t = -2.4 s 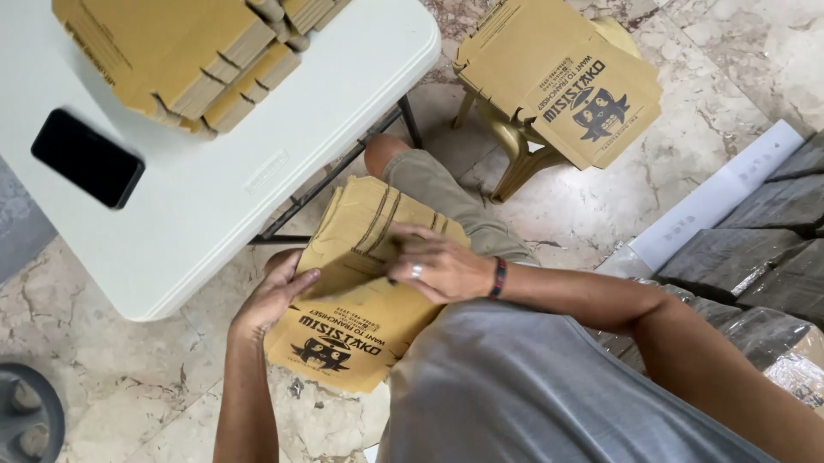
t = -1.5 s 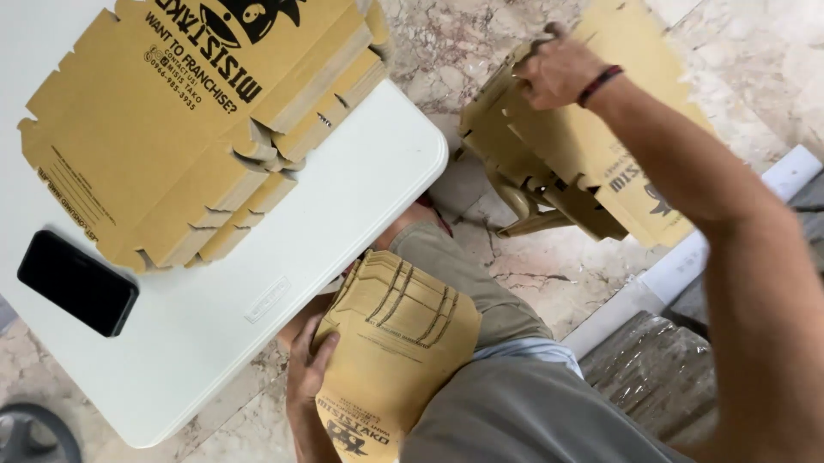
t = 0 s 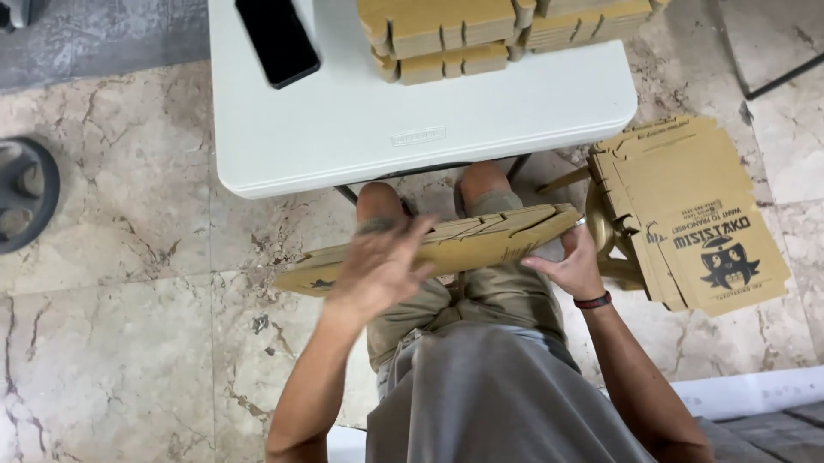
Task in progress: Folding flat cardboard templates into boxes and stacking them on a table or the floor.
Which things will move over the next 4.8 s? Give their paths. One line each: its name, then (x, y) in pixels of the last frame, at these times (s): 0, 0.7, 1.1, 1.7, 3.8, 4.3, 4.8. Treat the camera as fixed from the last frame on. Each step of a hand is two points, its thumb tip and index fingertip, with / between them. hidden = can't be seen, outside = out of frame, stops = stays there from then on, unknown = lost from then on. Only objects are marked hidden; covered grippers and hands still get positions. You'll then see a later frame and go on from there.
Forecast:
bundle of flat printed cardboard templates: (431, 250) (429, 258) (446, 246) (454, 250) outside outside outside
left hand: (434, 270)/(436, 224) (343, 295)/(336, 281) (353, 290)/(337, 269) (346, 292)/(315, 270) outside outside outside
right hand: (532, 267)/(561, 216) (530, 256)/(537, 243) (551, 253)/(557, 237) (558, 257)/(575, 228) outside unknown

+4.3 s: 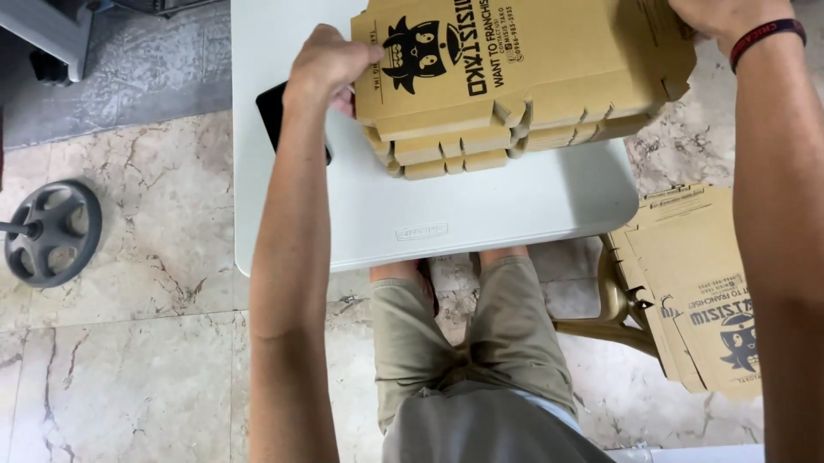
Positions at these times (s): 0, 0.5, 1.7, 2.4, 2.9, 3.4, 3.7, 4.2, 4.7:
bundle of flat printed cardboard templates: (521, 54) (506, 73) stops
bundle of flat printed cardboard templates: (702, 289) (702, 289) (691, 288) (696, 279) (701, 281) (716, 292) (728, 293) (699, 322) (591, 338)
left hand: (382, 56)/(355, 69) (361, 61)/(312, 65) (746, 424)/outside (706, 342)/(670, 325) (706, 345)/(678, 323) (701, 339)/(673, 318) (688, 339)/(665, 320) (624, 318)/(630, 310) (509, 351)/(492, 335)

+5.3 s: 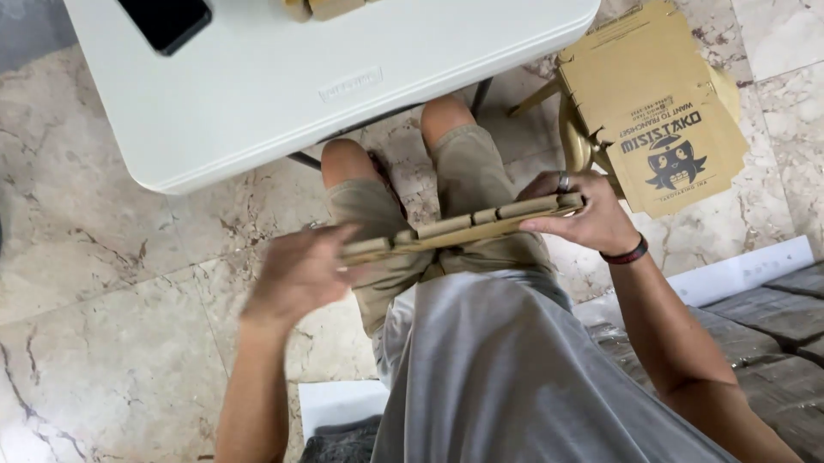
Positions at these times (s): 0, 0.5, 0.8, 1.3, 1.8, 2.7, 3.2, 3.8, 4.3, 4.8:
bundle of flat printed cardboard templates: (451, 231) (437, 221) (428, 210) (430, 207) (429, 202) (405, 212) (415, 226) (404, 228) (407, 246) (417, 266)
left hand: (375, 268)/(371, 243) (332, 261)/(315, 242) (324, 249)/(293, 206) (340, 241)/(308, 217) (336, 242)/(299, 198) (361, 251)/(341, 265) (329, 254)/(342, 235) (300, 272)/(298, 265) (305, 220)/(285, 188) (309, 194)/(338, 219)
right hand: (521, 228)/(525, 205) (536, 216)/(528, 193) (538, 206)/(547, 174) (511, 215)/(515, 182) (534, 200)/(537, 169) (477, 239)/(510, 235) (416, 147)/(416, 115) (399, 167)/(454, 144) (368, 207)/(413, 175) (332, 261)/(388, 219)

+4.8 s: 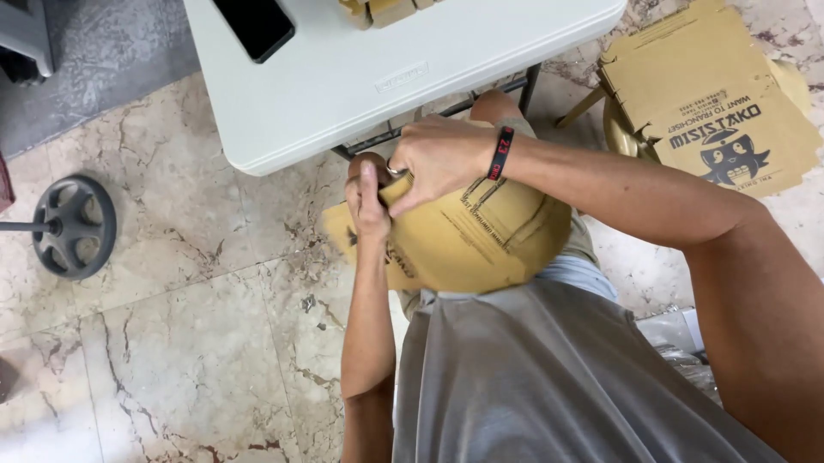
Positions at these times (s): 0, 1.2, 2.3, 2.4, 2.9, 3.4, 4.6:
bundle of flat printed cardboard templates: (457, 229) (453, 244) (452, 267) (451, 267) (449, 254) stops
left hand: (366, 167)/(389, 193) (362, 213)/(369, 246) (357, 235)/(379, 266) (357, 236)/(379, 267) (357, 236)/(375, 264) stops
right hand: (383, 213)/(431, 179) (446, 205)/(435, 170) (511, 263)/(498, 260) (511, 262)/(497, 259) (501, 235)/(474, 215) (499, 249)/(481, 229) (496, 251)/(473, 224)

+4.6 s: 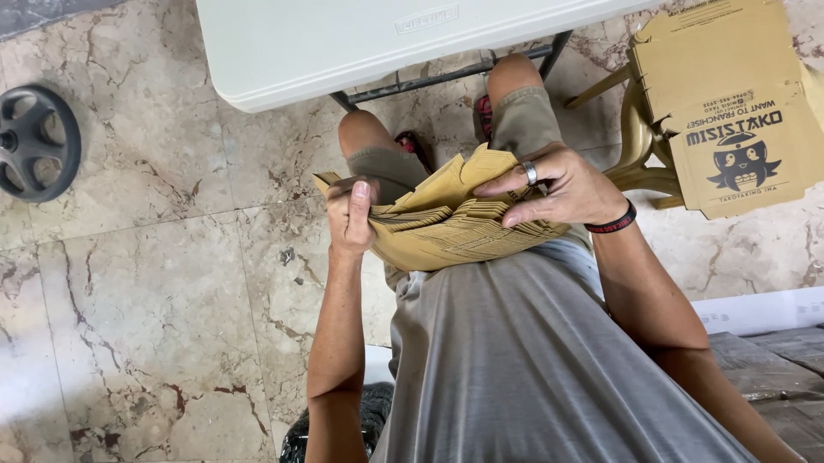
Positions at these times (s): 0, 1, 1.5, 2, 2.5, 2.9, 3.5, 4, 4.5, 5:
bundle of flat printed cardboard templates: (451, 219) (447, 218) (445, 216) (446, 214) (440, 213) (436, 212) (441, 211) (434, 211) (435, 211) (424, 212)
right hand: (505, 226)/(486, 195) (491, 205)/(476, 183) (484, 235)/(469, 186) (486, 224)/(473, 183) (485, 188)/(469, 185) (476, 232)/(455, 174) (468, 189)/(465, 156) (461, 229)/(441, 184) (466, 222)/(446, 182) (477, 193)/(433, 185)

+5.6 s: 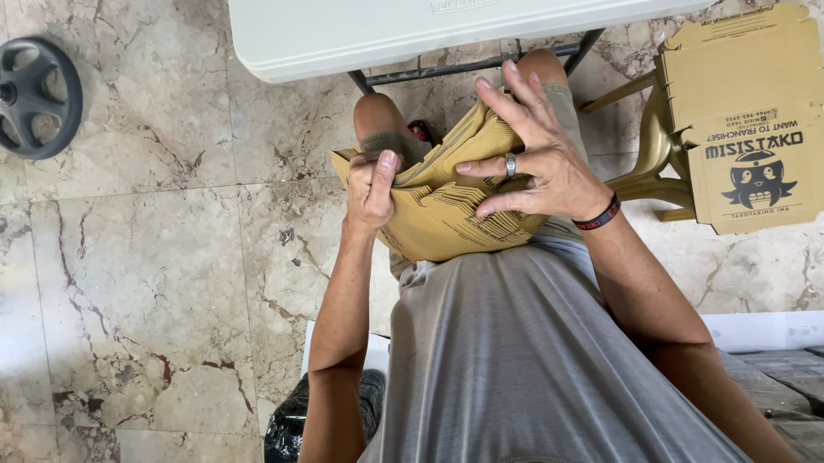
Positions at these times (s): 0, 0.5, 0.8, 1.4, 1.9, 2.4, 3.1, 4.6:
bundle of flat printed cardboard templates: (447, 195) (449, 194) (458, 185) (476, 167) (472, 173) (475, 168) (428, 179) (473, 165)
single flat printed cardboard template: (744, 120) (744, 120) (744, 120) (744, 120) (759, 112) (799, 102) (562, 148) (489, 179)
left hand: (390, 156)/(383, 192) (391, 154)/(384, 192) (412, 206)/(403, 180) (485, 101)/(470, 109) (529, 106)/(502, 118) (528, 118)/(507, 82) (442, 110)/(445, 88) (345, 195)/(326, 187)
right hand: (472, 213)/(459, 170) (470, 175)/(464, 167) (475, 176)/(461, 166) (722, 166)/(759, 155) (712, 192)/(717, 193) outside (460, 124)/(464, 118) (636, 163)/(670, 189)

